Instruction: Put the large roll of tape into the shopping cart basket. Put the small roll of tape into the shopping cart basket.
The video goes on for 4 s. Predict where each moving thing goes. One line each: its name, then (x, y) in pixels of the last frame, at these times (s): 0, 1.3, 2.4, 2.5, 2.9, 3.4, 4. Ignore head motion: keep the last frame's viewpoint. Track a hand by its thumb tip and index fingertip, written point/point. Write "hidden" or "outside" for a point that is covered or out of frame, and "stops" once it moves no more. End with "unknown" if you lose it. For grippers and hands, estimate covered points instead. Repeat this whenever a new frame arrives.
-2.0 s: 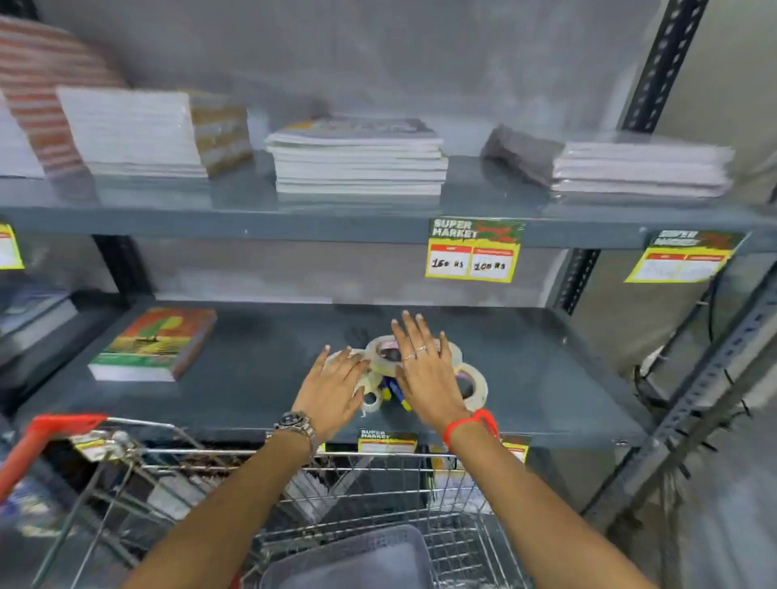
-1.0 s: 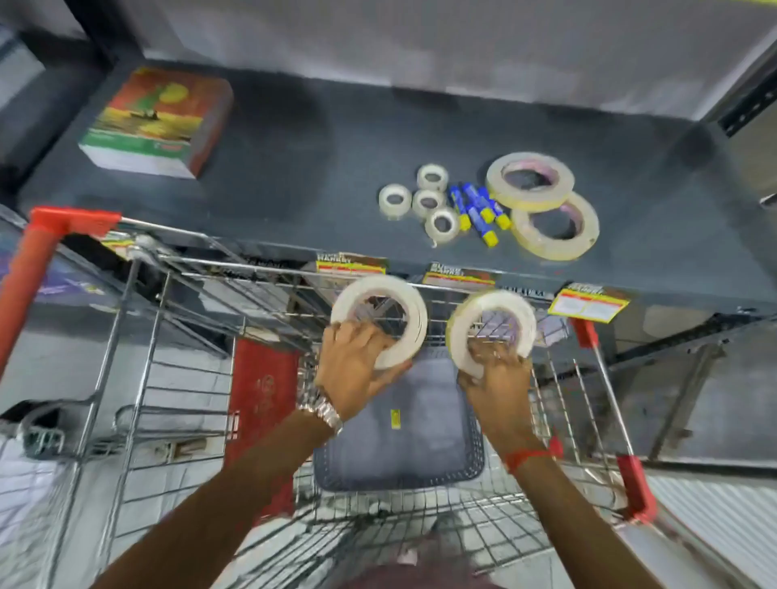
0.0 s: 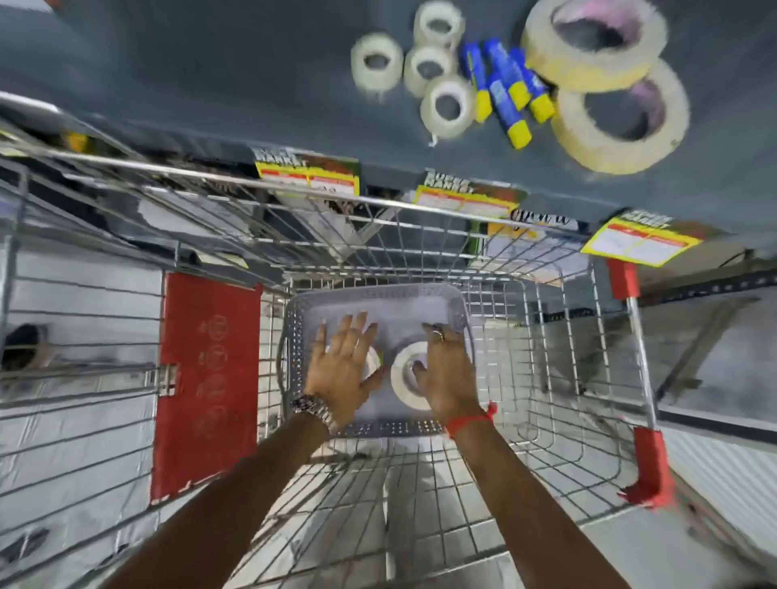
large roll of masking tape: (595, 36) (574, 155) (352, 347) stops
large roll of masking tape: (620, 114) (600, 230) (414, 355) stops
small roll of clear tape: (376, 63) (376, 63) (376, 63) (376, 63) (383, 66) (423, 54) (432, 67)
small roll of clear tape: (448, 107) (448, 107) (448, 107) (448, 107) (442, 110) (440, 80) (431, 87)
small roll of clear tape: (438, 26) (438, 26) (438, 26) (438, 26) (438, 26) outside (429, 6)
left hand: (384, 364)/(371, 317) (521, 223)/(560, 188) (391, 327)/(377, 274) (395, 258)/(382, 203) (403, 78)/(380, 5) (445, 77)/(422, 37) (448, 92)/(422, 59)
right hand: (418, 358)/(422, 324) (559, 283)/(577, 260) (427, 329)/(419, 303) (447, 264)/(441, 238) (411, 120)/(454, 77) (450, 14)/outside (424, 10)/outside

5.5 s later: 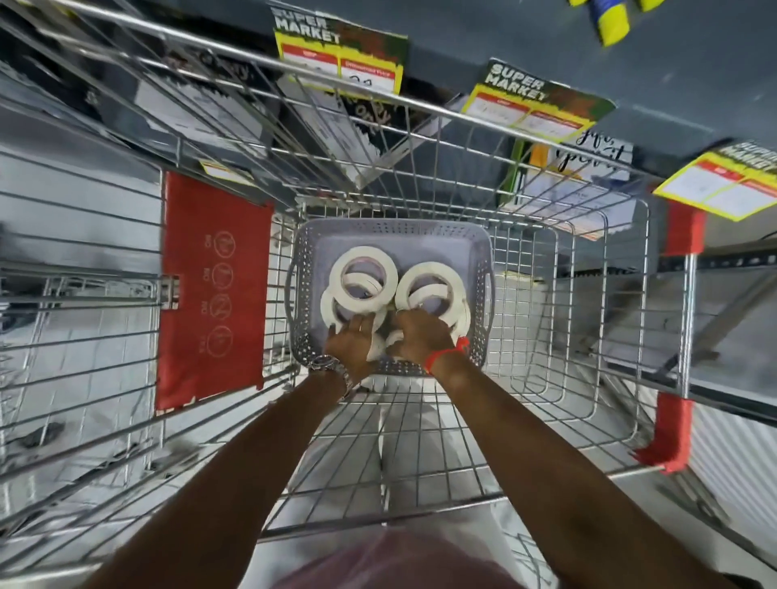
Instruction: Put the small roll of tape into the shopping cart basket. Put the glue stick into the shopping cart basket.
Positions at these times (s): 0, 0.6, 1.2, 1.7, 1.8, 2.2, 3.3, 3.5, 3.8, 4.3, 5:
blue glue stick with yellow cap: outside outside outside (397, 233) (380, 248) (397, 262) (390, 248) stops
blue glue stick with yellow cap: (609, 17) (609, 17) outside (474, 255) (464, 283) (462, 278) hidden hidden hidden hidden hidden
blue glue stick with yellow cap: outside outside outside outside outside outside (473, 5) (479, 2) (463, 127) (379, 352) (373, 344)
blue glue stick with yellow cap: outside outside outside outside outside outside outside outside (555, 128) (424, 353) (439, 363)
left hand: (384, 352)/(370, 308) (488, 182)/(494, 117) outside (388, 244)/(385, 233) (375, 260)/(371, 253) (397, 275)/(386, 275) (438, 2)/outside outside (449, 132)/(463, 106) (374, 351)/(378, 339) (368, 309)/(368, 281)
right hand: (386, 347)/(393, 327) (529, 176)/(521, 156) (615, 21)/(618, 26) (485, 277)/(485, 265) (477, 298)/(472, 292) (468, 289)/(474, 292) outside outside (550, 150)/(558, 108) (438, 345)/(435, 338) (424, 321)/(421, 310)

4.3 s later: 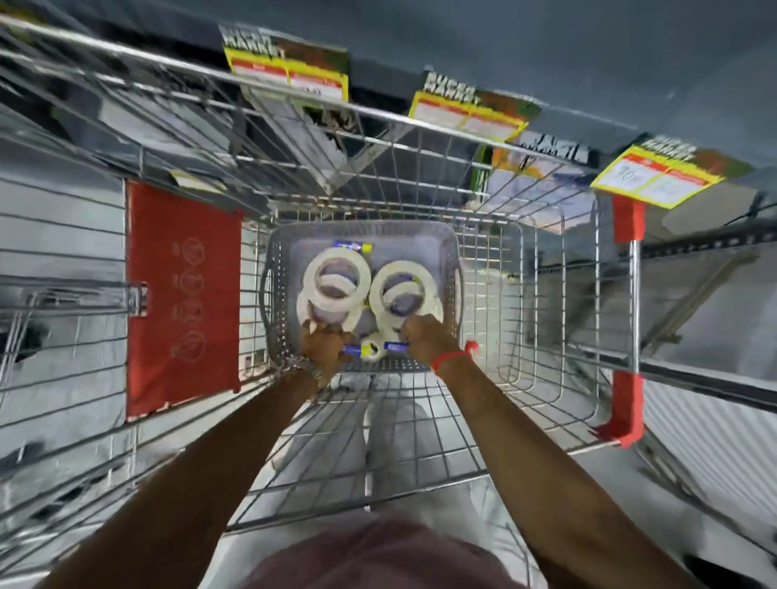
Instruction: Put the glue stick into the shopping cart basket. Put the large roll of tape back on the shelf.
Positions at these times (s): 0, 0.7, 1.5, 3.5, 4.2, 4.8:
large roll of masking tape: (409, 313) (409, 313) (409, 313) (409, 309) (412, 306) (412, 288)
large roll of masking tape: (336, 278) (337, 273) (371, 249) hidden hidden hidden
large roll of masking tape: (403, 293) (403, 289) (474, 240) hidden hidden hidden
blue glue stick with yellow cap: (357, 350) (343, 343) stops
left hand: (350, 348)/(354, 337) (344, 307)/(343, 280) (387, 293)/(372, 272) (316, 321)/(321, 306) (339, 340)/(332, 314) (335, 336)/(327, 299)
right hand: (411, 339)/(408, 332) (399, 316)/(396, 306) (419, 323)/(438, 311) (371, 334)/(391, 319) (370, 319)/(388, 316) (386, 319)/(395, 311)

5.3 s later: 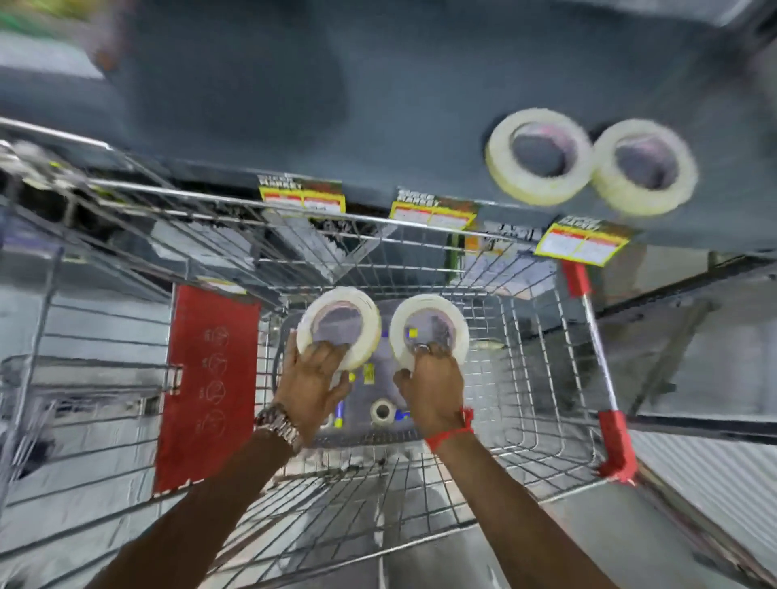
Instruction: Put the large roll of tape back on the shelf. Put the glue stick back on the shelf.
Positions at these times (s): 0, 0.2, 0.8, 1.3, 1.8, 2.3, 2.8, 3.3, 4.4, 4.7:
large roll of masking tape: (339, 329) (369, 288) (537, 127) (536, 149) (544, 148) stops
large roll of masking tape: (429, 333) (468, 306) (688, 147) (657, 155) stops
blue glue stick with yellow cap: (401, 333) (401, 333) (401, 333) (401, 333) (401, 333) (401, 333) (401, 333) (404, 363) (409, 128) (403, 123)
blue glue stick with yellow cap: (402, 415) (402, 415) (402, 415) (402, 415) (402, 415) (404, 410) (405, 401) (412, 396) (457, 140) (450, 127)
left hand: (346, 376)/(340, 358) (377, 342)/(371, 319) (546, 171)/(565, 133) (549, 187)/(576, 150) (391, 292)/(383, 244) (378, 416)/(369, 401) (385, 421)/(377, 391) (398, 382)/(405, 360) (417, 151)/(403, 125) (403, 144)/(392, 129)
right hand: (406, 373)/(411, 357) (431, 368)/(441, 339) (639, 201)/(649, 175) (622, 188)/(631, 167) (484, 298)/(486, 278) (413, 405)/(410, 394) (416, 405)/(408, 387) (422, 403)/(419, 390) (445, 148)/(445, 148) (445, 137)/(449, 140)

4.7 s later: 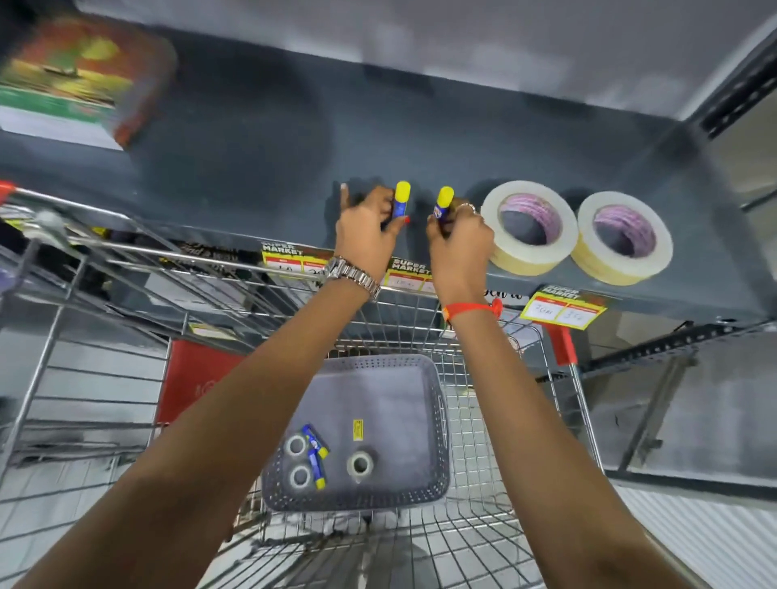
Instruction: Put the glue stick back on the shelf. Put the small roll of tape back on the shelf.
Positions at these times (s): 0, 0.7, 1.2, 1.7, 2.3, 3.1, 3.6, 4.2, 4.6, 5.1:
small roll of clear tape: (361, 464) (361, 464) (361, 464) (361, 464) (361, 464) (361, 464) (361, 464) (361, 464) (366, 455) (385, 437)
small roll of clear tape: hidden hidden hidden (353, 454) (353, 454) (353, 454) (353, 454) (353, 454) (356, 455) (347, 439)
blue glue stick with yellow cap: (314, 441) (314, 441) (314, 441) (322, 448) (341, 410) (405, 205) (402, 203) (406, 208) stops
blue glue stick with yellow cap: (399, 202) (407, 175) stops
blue glue stick with yellow cap: (316, 469) (316, 469) (316, 469) (315, 466) (363, 420) (452, 208) (441, 202) stops
blue glue stick with yellow cap: (442, 205) (443, 178) stops
left hand: (399, 217)/(389, 203) (410, 203)/(383, 158) (306, 418)/(315, 404) (310, 434)/(311, 430) (337, 419)/(333, 405) (408, 209)/(392, 204) (405, 217)/(387, 206) (347, 444)/(346, 408) (356, 466)/(359, 434) (347, 456)/(343, 420)
right hand: (437, 213)/(441, 214) (437, 216)/(459, 193) (337, 469)/(340, 476) (313, 468)/(321, 464) (354, 431)/(362, 427) (444, 215)/(450, 217) (433, 218)/(443, 205) (391, 448)/(389, 421) (365, 472)/(370, 435) (377, 453)/(391, 424)

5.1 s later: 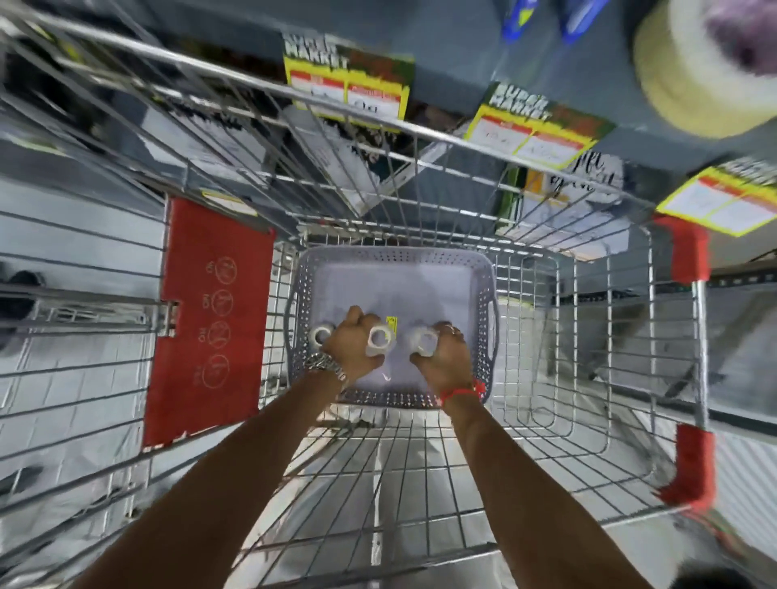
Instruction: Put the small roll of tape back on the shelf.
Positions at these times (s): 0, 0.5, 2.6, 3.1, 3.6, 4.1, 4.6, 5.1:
small roll of clear tape: (323, 369) (323, 369) (319, 363) (370, 339) (364, 302) (359, 291) (384, 281) outside
small roll of clear tape: (321, 335) (321, 335) (322, 329) (332, 323) (330, 333) (333, 322) (321, 282) outside
small roll of clear tape: (422, 341) (464, 170) hidden outside stops
small roll of clear tape: (379, 338) (368, 110) hidden outside stops
left hand: (379, 356)/(377, 318) (387, 153)/(358, 68) (320, 332)/(325, 318) (343, 337)/(335, 310) (337, 350)/(324, 315) (340, 337)/(328, 308) (334, 300)/(320, 261) outside
right hand: (413, 357)/(430, 328) (436, 205)/(477, 141) (330, 378)/(331, 389) (389, 347)/(385, 335) (362, 331)/(358, 291) (358, 297)/(350, 282) (380, 295)/(378, 256) outside

